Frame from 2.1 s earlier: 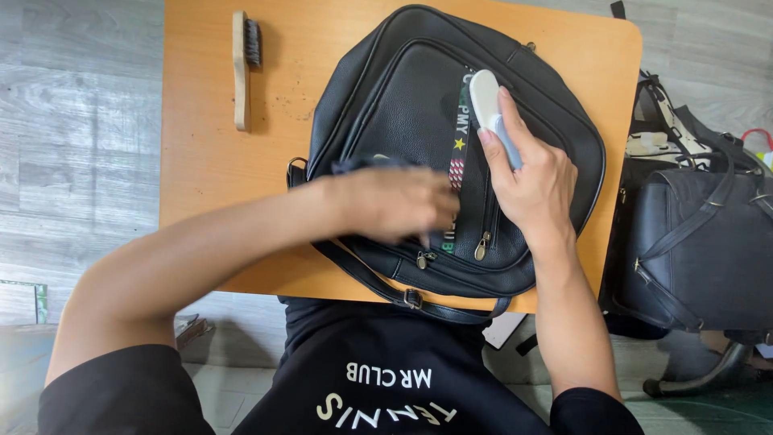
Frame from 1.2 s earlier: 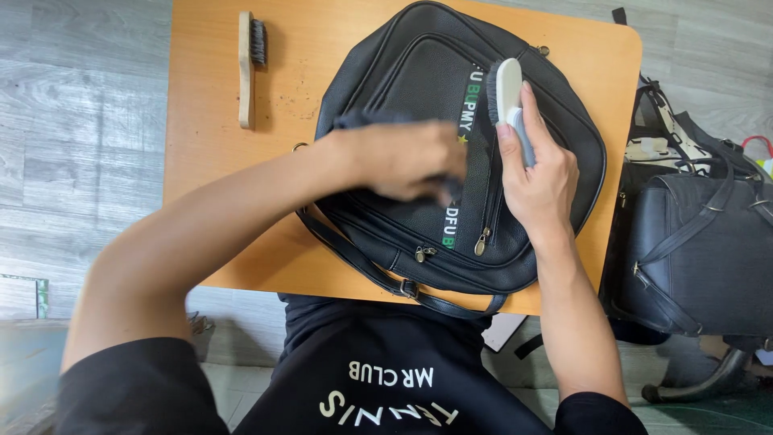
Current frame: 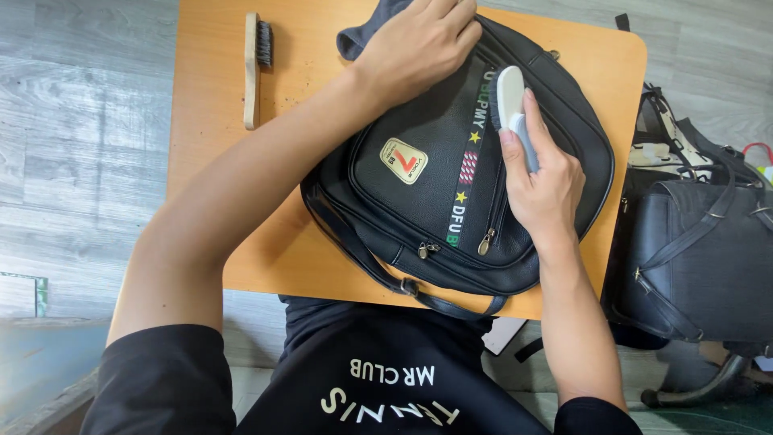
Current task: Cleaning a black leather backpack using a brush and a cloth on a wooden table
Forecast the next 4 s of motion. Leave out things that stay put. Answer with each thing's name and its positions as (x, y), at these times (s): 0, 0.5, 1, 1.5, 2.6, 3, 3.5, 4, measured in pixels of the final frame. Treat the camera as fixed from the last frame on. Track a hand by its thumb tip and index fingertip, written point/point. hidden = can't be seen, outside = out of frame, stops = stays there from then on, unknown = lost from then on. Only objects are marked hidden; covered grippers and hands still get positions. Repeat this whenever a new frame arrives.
dark gray-blue cloth: (382, 29) (373, 60) (373, 60) (367, 72) (331, 102) stops
left hand: (460, 41)/(456, 41) (440, 78)/(446, 85) (447, 81)/(446, 84) (430, 103)/(442, 101) (370, 91)/(384, 73) stops

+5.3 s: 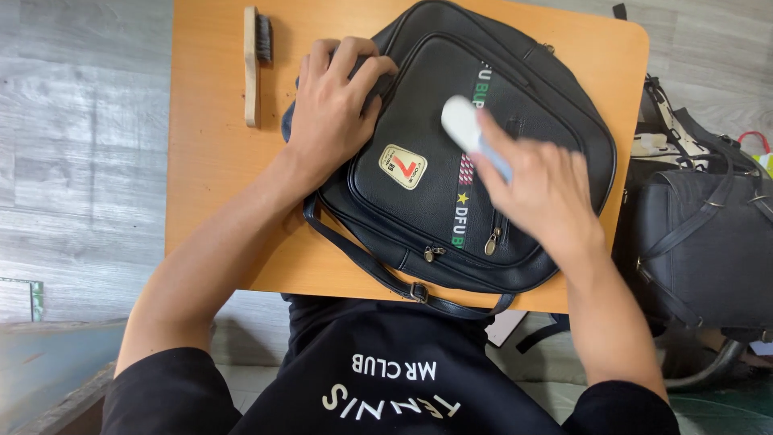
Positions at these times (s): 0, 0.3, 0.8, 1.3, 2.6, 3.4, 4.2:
black leather backpack: (463, 150) (463, 150) (464, 150) (462, 154) (451, 131) stops
white brush with blue handle: (476, 138) (479, 236) (638, 123) (624, 122) (525, 156) (494, 171) (460, 190)
dark gray-blue cloth: (331, 101) (335, 100) (330, 137) (304, 208) (298, 132) stops
left hand: (369, 94)/(388, 71) (371, 93)/(390, 72) (361, 136)/(331, 120) (340, 175)/(295, 183) (398, 128)/(386, 123) stops
right hand: (476, 162)/(475, 112) (488, 251)/(474, 210) (597, 143)/(625, 175) (592, 145)/(621, 167) (508, 183)/(516, 150) (496, 195)/(501, 154) (461, 224)/(431, 191)

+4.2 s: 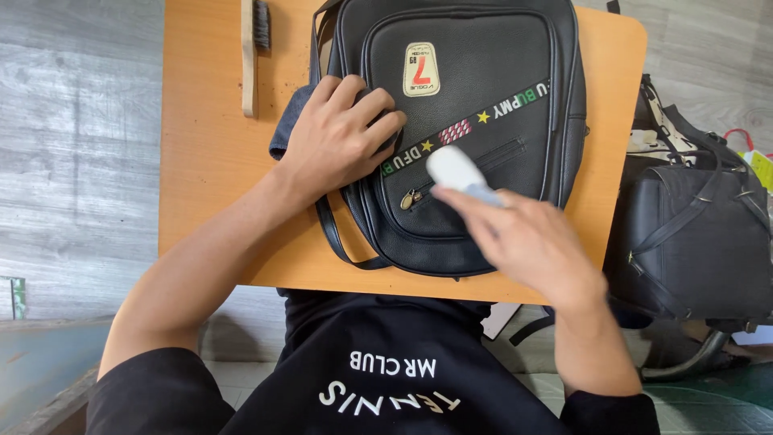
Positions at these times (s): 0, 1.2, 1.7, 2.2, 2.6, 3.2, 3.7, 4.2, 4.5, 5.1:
white brush with blue handle: (466, 182) (518, 153) (514, 152) (545, 136) (562, 67) (602, 64) (633, 60) stops
dark gray-blue cloth: (304, 123) (302, 123) (299, 124) (304, 121) (333, 145) (456, 106) (370, 158) (452, 85) (367, 139) (366, 130)
left hand: (402, 123)/(396, 116) (403, 123)/(396, 116) (400, 122)/(394, 117) (400, 127)/(387, 92) (396, 187)/(387, 158) (549, 130)/(547, 126) (431, 203)/(436, 188) (535, 110)/(535, 112) (420, 181)/(424, 180) (436, 189)/(426, 163)
right hand: (466, 217)/(436, 184) (515, 177)/(515, 136) (503, 174)/(508, 133) (526, 163)/(538, 121) (560, 81)/(595, 42) (593, 84)/(628, 48) (625, 80)/(652, 44) (619, 79)/(649, 45) (619, 79)/(647, 45) (616, 81)/(641, 47)

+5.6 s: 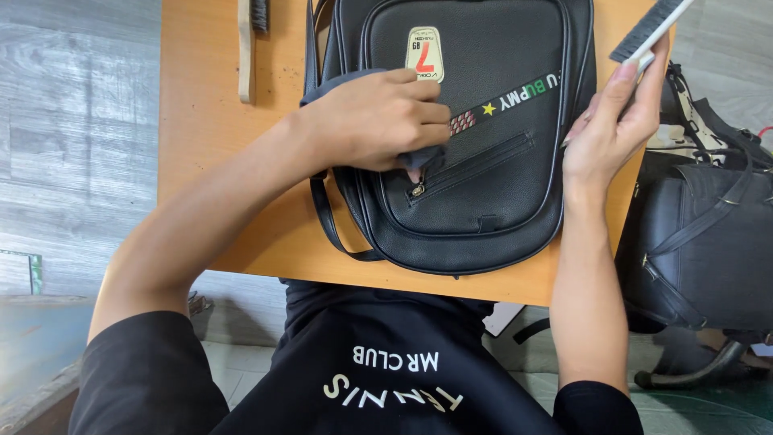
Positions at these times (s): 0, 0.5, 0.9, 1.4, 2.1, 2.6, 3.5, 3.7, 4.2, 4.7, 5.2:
black leather backpack: (459, 118) (458, 123) (445, 138) (445, 137) (460, 126) stops
white brush with blue handle: (643, 41) (632, 64) hidden hidden (433, 222) (472, 206) (541, 191) (530, 206) (456, 231) (451, 236) (469, 241)
dark gray-blue cloth: (362, 97) (391, 81) (374, 116) (366, 123) (340, 94) stops
left hand: (417, 172)/(422, 139) (465, 191)/(452, 135) (416, 178)/(424, 173) (404, 181)/(408, 185) (409, 150)/(430, 104) (412, 149)/(428, 106) (411, 151)/(427, 105) (411, 154)/(430, 109) (408, 152)/(430, 106) (413, 155)/(427, 111) (414, 157)/(427, 109)
right hand: (634, 66)/(659, 27) (630, 72)/(645, 39) (617, 89)/(604, 115) (620, 83)/(603, 111) (445, 244)/(437, 201) (471, 236)/(465, 194) (519, 229)/(536, 213) (526, 233)/(521, 190) (466, 255)/(448, 216) (451, 254)/(434, 217) (465, 261)/(453, 221)

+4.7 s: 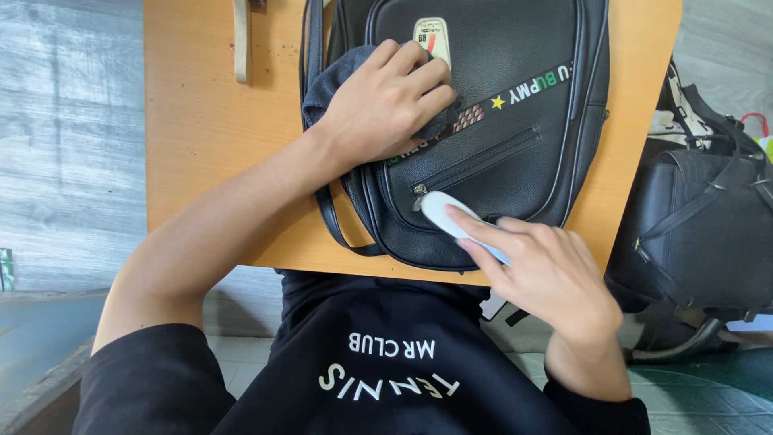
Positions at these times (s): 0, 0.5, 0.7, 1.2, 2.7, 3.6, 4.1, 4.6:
white brush with blue handle: (461, 225) (480, 229) (421, 206) (434, 204) (547, 127) (554, 133) (506, 196) (515, 196)
left hand: (419, 141)/(437, 94) (420, 142)/(437, 92) (419, 141)/(438, 93) (418, 141)/(441, 91) (469, 145)/(441, 97) (470, 150)/(439, 95) stops
right hand: (462, 244)/(443, 205) (476, 250)/(462, 210) (425, 231)/(414, 189) (444, 228)/(434, 190) (536, 159)/(555, 114) (544, 156)/(562, 114) (499, 224)/(503, 176) (517, 213)/(518, 170)

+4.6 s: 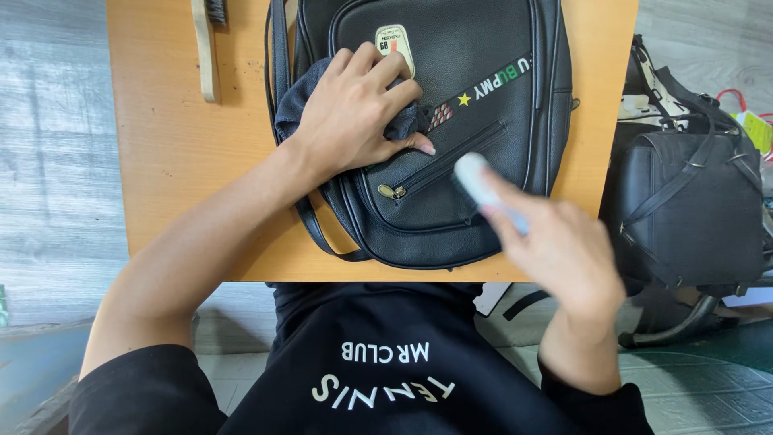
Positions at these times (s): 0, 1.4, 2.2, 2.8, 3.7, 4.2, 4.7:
white brush with blue handle: (489, 192) (491, 223) (468, 216) (461, 218) (387, 201) (406, 219) (427, 229)
right hand: (492, 209)/(490, 166) (496, 245)/(488, 202) (474, 235)/(456, 202) (457, 233)/(434, 204) (390, 233)/(383, 185) (413, 248)/(400, 202) (425, 252)/(414, 209)

